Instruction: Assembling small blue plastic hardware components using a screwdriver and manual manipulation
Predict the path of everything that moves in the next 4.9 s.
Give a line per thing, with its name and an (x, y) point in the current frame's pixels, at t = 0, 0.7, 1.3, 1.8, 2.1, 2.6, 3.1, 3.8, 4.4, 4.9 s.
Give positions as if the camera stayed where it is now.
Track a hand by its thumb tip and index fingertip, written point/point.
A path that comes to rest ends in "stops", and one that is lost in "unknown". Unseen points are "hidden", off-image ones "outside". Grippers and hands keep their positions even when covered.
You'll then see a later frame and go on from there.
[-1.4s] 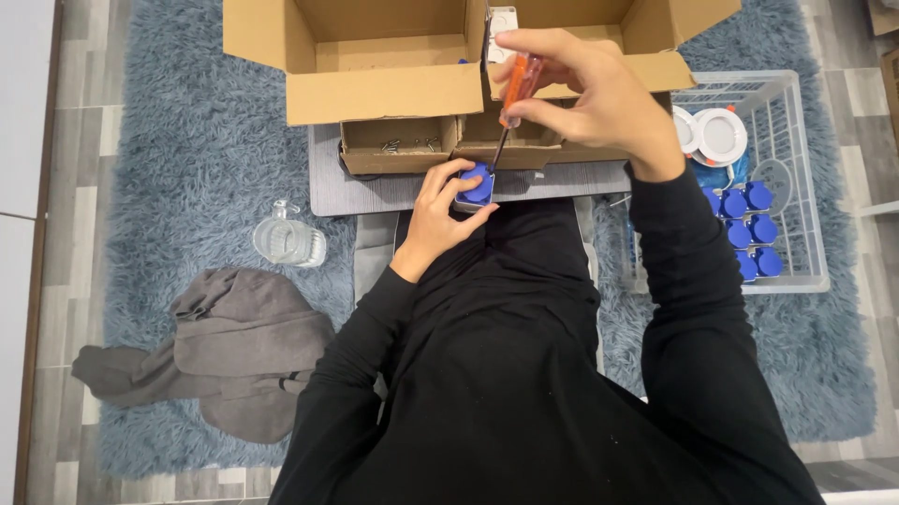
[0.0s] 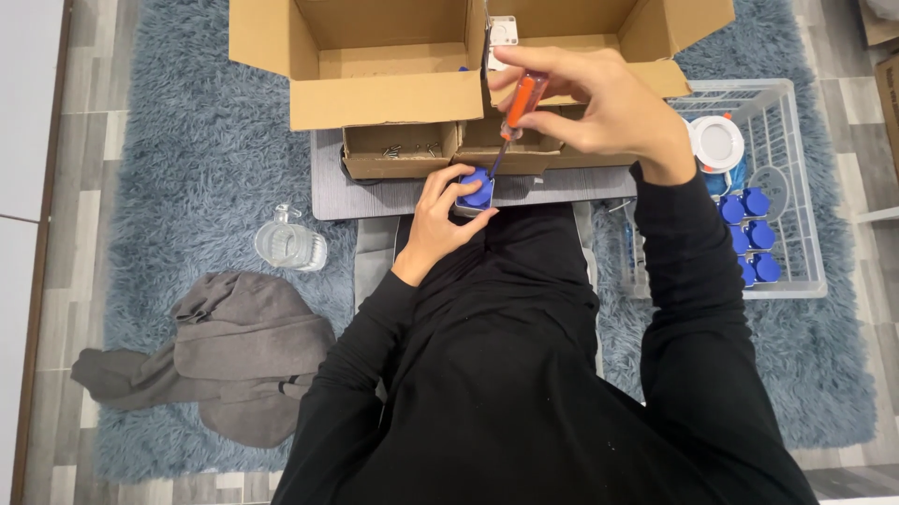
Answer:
orange-handled screwdriver: (514, 118) (514, 124) (515, 119) (514, 113) (514, 118) (513, 119) (512, 121) (510, 120) (476, 126) (465, 124)
right hand: (523, 129)/(496, 55) (529, 132)/(492, 70) (538, 124)/(493, 47) (482, 109)/(493, 46) (529, 127)/(495, 67) (499, 123)/(480, 66) (491, 123)/(492, 64) (506, 120)/(514, 56) (474, 131)/(479, 85) (459, 129)/(452, 83)

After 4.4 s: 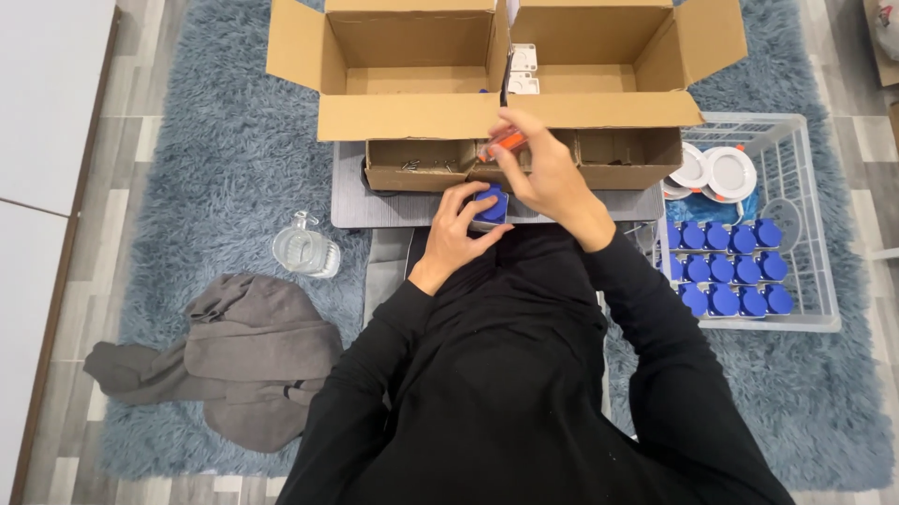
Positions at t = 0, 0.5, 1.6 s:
left hand: (510, 223)/(496, 198) (514, 228)/(499, 198) (431, 161)/(408, 137)
right hand: (493, 152)/(501, 110) (480, 149)/(477, 107) (536, 128)/(557, 100)

